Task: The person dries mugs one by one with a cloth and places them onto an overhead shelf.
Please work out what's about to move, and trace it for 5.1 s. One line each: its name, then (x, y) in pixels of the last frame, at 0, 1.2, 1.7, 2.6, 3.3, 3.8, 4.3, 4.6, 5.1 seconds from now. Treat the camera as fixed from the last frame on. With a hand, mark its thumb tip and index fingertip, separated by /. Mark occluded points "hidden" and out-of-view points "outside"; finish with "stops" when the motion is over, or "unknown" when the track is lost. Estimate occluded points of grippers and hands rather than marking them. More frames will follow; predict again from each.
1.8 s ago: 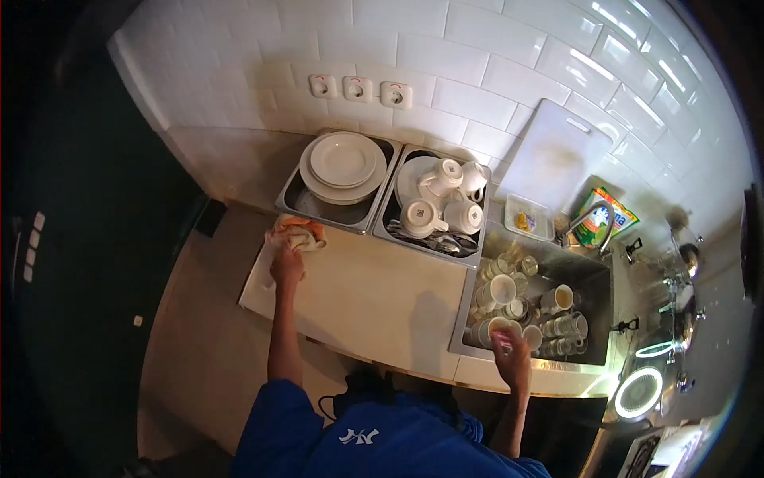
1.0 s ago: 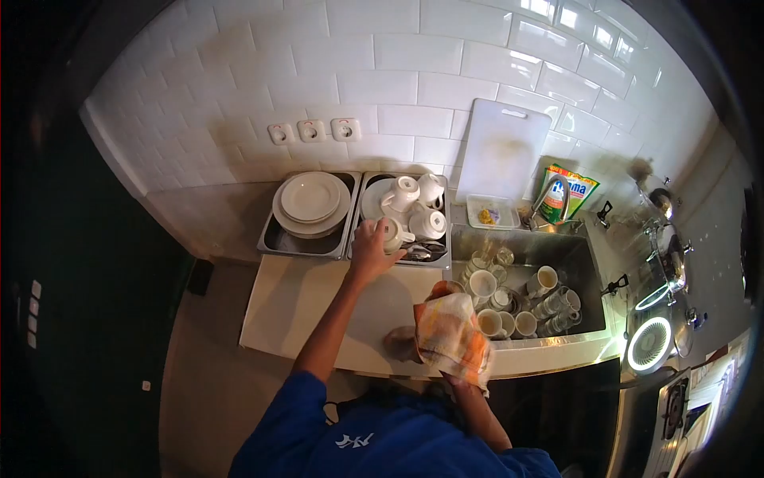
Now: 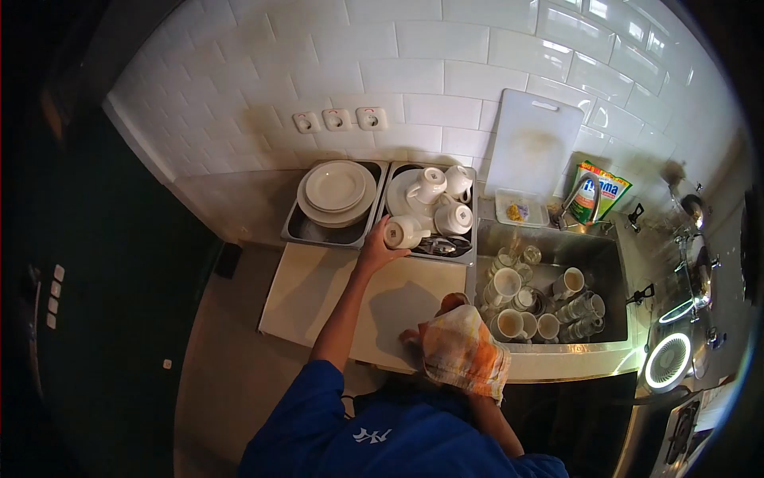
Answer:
orange and white cloth: (464, 349) (453, 305) (489, 294) (480, 233) (450, 354) (463, 331) (442, 337) (417, 320) (386, 335)
white ceramic mug: (403, 233) (424, 320) (413, 326) (402, 324) (412, 348) (425, 358) (396, 352) (376, 340) (313, 335)
left hand: (408, 253)/(388, 214) (436, 348)/(415, 290) (432, 348)/(413, 294) (423, 341)/(389, 295) (433, 385)/(410, 317) (438, 395)/(412, 316) (405, 355)/(403, 324) (392, 350)/(374, 313) (318, 349)/(313, 311)
right hand: (469, 323)/(452, 313) (450, 311)/(442, 297) (445, 339)/(443, 329) (529, 238)/(502, 217) (460, 336)/(440, 321) (454, 346)/(442, 340) (420, 379)/(409, 361) (392, 355)/(378, 332) (403, 315)/(383, 313)

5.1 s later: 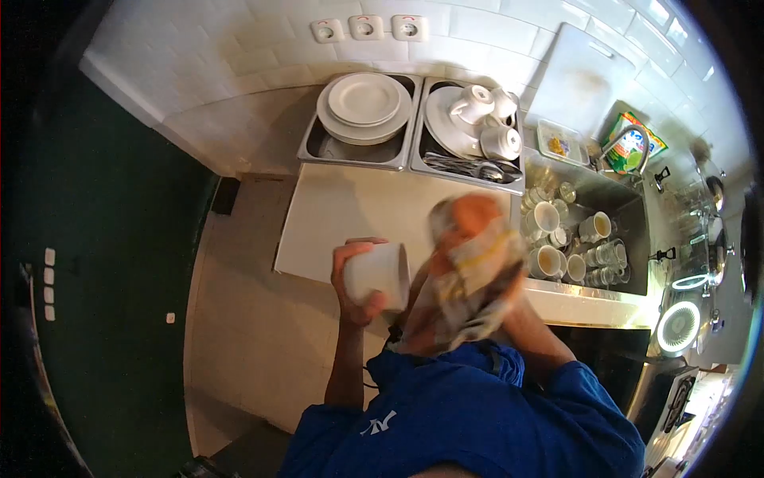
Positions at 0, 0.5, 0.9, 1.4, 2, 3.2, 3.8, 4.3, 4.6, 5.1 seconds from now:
orange and white cloth: (466, 272) (393, 260) (391, 338) (413, 252) (369, 287) (425, 240) (445, 258) (445, 275) (452, 295) (416, 295)
white ceramic mug: (376, 277) (336, 281) (331, 323) (284, 329) (305, 329) (396, 278) (410, 280) (420, 300) (434, 327) (435, 341)
left hand: (387, 297)/(371, 244) (339, 285)/(337, 248) (357, 344)/(321, 299) (283, 346)/(274, 297) (326, 343)/(293, 302) (405, 297)/(371, 242) (401, 276)/(413, 241) (407, 288)/(422, 260) (424, 322)/(425, 276) (379, 280)/(413, 254)
right hand: (487, 248)/(461, 245) (375, 313)/(367, 295) (380, 318)/(371, 299) (403, 282)/(403, 257) (341, 343)/(332, 327) (403, 269)/(407, 239) (432, 275)/(425, 257) (435, 282)/(423, 272) (452, 315)/(431, 300) (459, 312)/(430, 309)

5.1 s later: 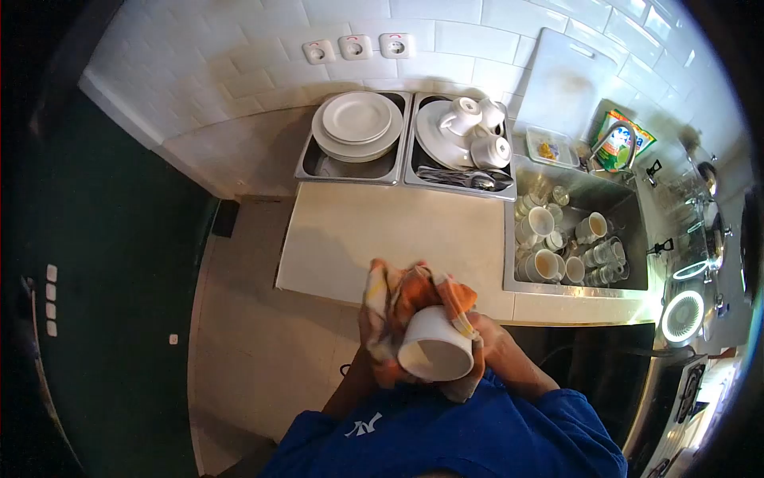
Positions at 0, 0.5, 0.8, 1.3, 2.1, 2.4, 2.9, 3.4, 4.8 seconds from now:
orange and white cloth: (413, 301) (448, 336) (444, 365) (455, 348) (451, 334) (464, 326) (469, 342) (463, 314) (463, 318)
white ceramic mug: (434, 345) (450, 372) (445, 381) (455, 387) (459, 372) (466, 377) (468, 377) hidden (458, 352)
left hand: (376, 287)/(409, 262) (440, 355)/(432, 294) (442, 406)/(442, 325) (459, 374)/(460, 339) (456, 355)/(457, 330) (464, 339)/(464, 317) (460, 337)/(450, 305) (478, 360)/(492, 350) (492, 365)/(469, 308)
right hand: (457, 316)/(429, 316) (454, 340)/(438, 343) (444, 388)/(449, 336) (467, 376)/(463, 346) (476, 353)/(470, 338) (488, 348)/(473, 337) (483, 377)/(478, 337) (485, 332)/(477, 297) (479, 358)/(475, 324)

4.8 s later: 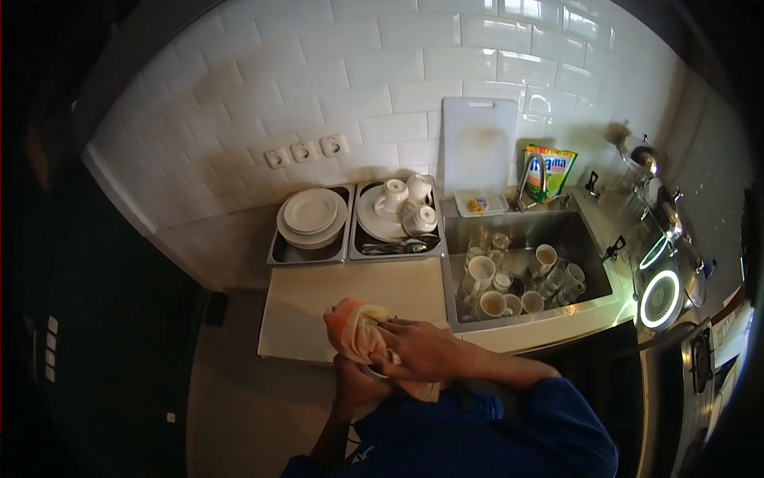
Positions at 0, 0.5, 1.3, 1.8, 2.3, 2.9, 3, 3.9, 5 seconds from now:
orange and white cloth: (361, 333) (398, 347) (374, 293) (386, 303) (423, 275) (403, 268) (395, 263) (397, 260) (382, 263)
white ceramic mug: (372, 366) (389, 375) hidden hidden (338, 280) (354, 294) (356, 294) (375, 291) hidden
left hand: (406, 376)/(375, 331) (416, 381)/(391, 343) (400, 338)/(373, 298) (388, 324)/(374, 303) (363, 295)/(338, 262) (387, 265)/(382, 254) (389, 244)/(391, 240) (423, 261)/(413, 247) (393, 321)/(366, 276)
right hand: (377, 361)/(375, 339) (413, 390)/(386, 377) (389, 344)/(381, 327) (374, 308)/(364, 321) (412, 310)/(398, 299) (402, 298)/(393, 291) (401, 286)/(392, 281) (409, 277)/(393, 275) (381, 298)/(376, 284)

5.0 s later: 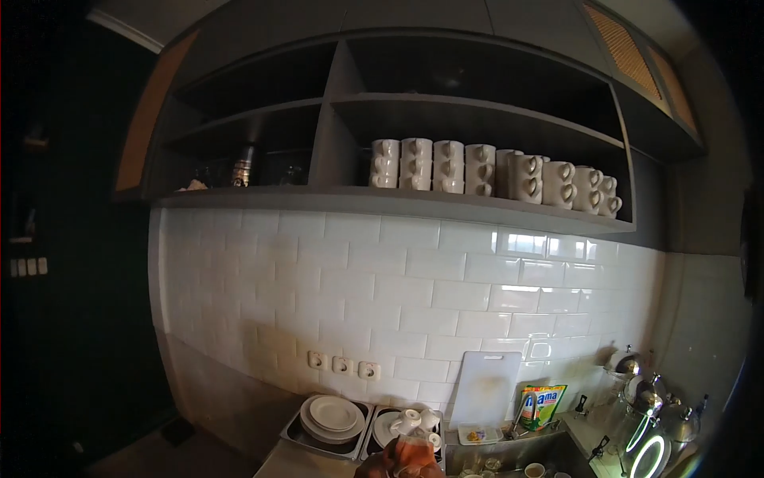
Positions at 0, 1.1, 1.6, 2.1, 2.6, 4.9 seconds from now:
orange and white cloth: (408, 458) outside (411, 469) outside outside outside
white ceramic mug: hidden outside (369, 475) (331, 451) (351, 470) hidden
left hand: outside/(410, 456) outside outside/(374, 462) (346, 462)/(330, 435) outside/(353, 456) unknown
right hand: outside/(398, 471) outside outside outside outside unknown

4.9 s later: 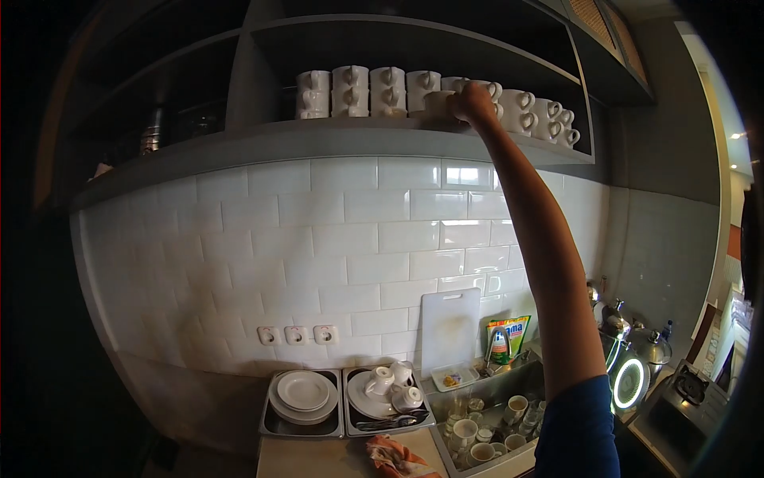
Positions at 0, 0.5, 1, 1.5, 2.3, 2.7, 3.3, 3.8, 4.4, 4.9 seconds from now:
white ceramic mug: (406, 398) (406, 398) (406, 398) (406, 398) (406, 398) (406, 398) (409, 397) (412, 394) (418, 385) (376, 405)

